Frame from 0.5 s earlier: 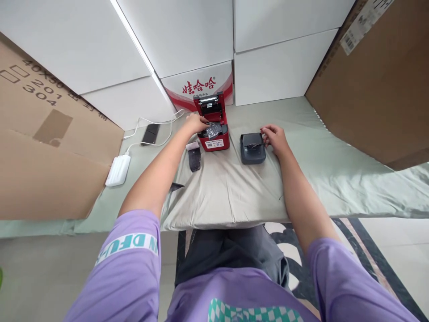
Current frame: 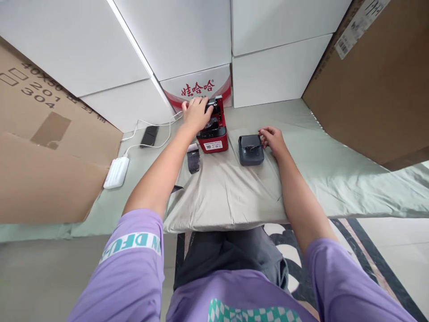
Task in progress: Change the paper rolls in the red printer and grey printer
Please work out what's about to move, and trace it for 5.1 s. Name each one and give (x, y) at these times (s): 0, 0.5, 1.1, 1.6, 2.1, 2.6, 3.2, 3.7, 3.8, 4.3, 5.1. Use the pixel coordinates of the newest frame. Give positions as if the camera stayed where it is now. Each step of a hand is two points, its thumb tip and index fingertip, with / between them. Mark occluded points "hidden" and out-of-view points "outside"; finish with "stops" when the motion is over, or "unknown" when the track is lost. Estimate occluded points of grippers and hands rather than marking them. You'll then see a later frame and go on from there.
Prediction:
left hand: (213, 106)/(211, 100) (214, 112)/(208, 125) (222, 121)/(217, 128) (240, 154)/(242, 145) (245, 160)/(241, 144) (248, 161)/(240, 147) (248, 159)/(239, 145) stops
right hand: (257, 130)/(259, 133) (257, 131)/(258, 133) (256, 132)/(258, 135) (256, 131)/(257, 135) (255, 129)/(254, 137) (260, 126)/(253, 136) (257, 128)/(250, 135) (261, 125)/(252, 132) (262, 124)/(253, 131) (270, 126)/(260, 130) (256, 148)/(249, 133)

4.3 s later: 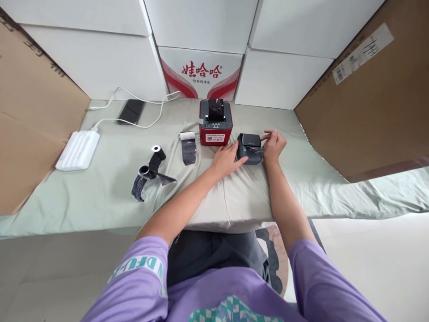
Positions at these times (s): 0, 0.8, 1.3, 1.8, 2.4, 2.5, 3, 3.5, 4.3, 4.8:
black paper roll with white core: hidden hidden (250, 145) (249, 145) (249, 146) (249, 146) (248, 146) (255, 134) (177, 146) (177, 147)
right hand: (277, 129)/(262, 132) (257, 149)/(251, 133) (258, 130)/(256, 136) (253, 139)/(251, 135) (248, 144)/(246, 142) (248, 144)/(247, 142) (247, 144)/(245, 143) (255, 134)/(256, 126) (177, 151)/(174, 145) (158, 151)/(152, 149)

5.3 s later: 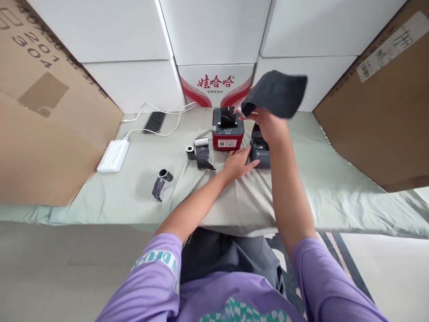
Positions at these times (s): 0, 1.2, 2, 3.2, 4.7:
black and white paper roll with long tail: (249, 106) (283, 136) (264, 147) stops
right hand: (259, 100)/(257, 99) (279, 138)/(279, 133) (265, 146)/(264, 142) (280, 142)/(275, 149) (272, 142)/(270, 139)

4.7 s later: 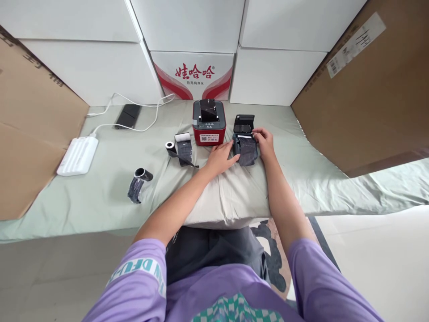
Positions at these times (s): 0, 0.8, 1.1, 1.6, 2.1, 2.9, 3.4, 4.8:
left hand: (237, 154)/(234, 141) (238, 154)/(235, 141) (239, 154)/(234, 139) (239, 154)/(240, 140) (236, 152)/(237, 139) (207, 134)/(201, 124) (202, 126)/(195, 114) (200, 125)/(192, 119)

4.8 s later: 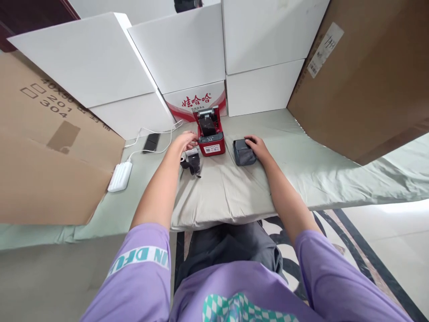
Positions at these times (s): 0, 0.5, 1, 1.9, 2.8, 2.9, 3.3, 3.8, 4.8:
thin black paper roll: (208, 126) (207, 126) (207, 127) (164, 156) stops
white paper roll with dark tail: (192, 156) (192, 156) (192, 156) (192, 156) (194, 107) (211, 125) (209, 133) (211, 135) hidden
left hand: (203, 140)/(197, 137) (202, 134)/(203, 134) (206, 134)/(208, 130) (166, 155)/(168, 150) (202, 101)/(204, 104) (214, 127)/(212, 122) (212, 136)/(213, 136) (212, 111)/(209, 119) (221, 126)/(213, 130)

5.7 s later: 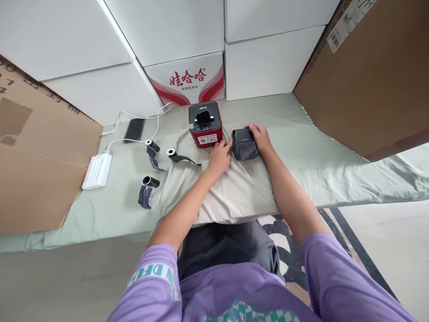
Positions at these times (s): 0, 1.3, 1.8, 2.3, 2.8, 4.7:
black and white paper roll with long tail: hidden (244, 139) (244, 139) (244, 139) (243, 139) (205, 167)
left hand: (227, 153)/(234, 139) (230, 152)/(232, 139) (230, 152)/(232, 139) (230, 151)/(232, 140) (230, 151)/(233, 140) (243, 157)/(239, 138)
right hand: (249, 123)/(245, 130) (250, 126)/(254, 128) (247, 127)/(248, 119) (249, 129)/(249, 122) (248, 136)/(243, 132) (178, 148)/(167, 147)

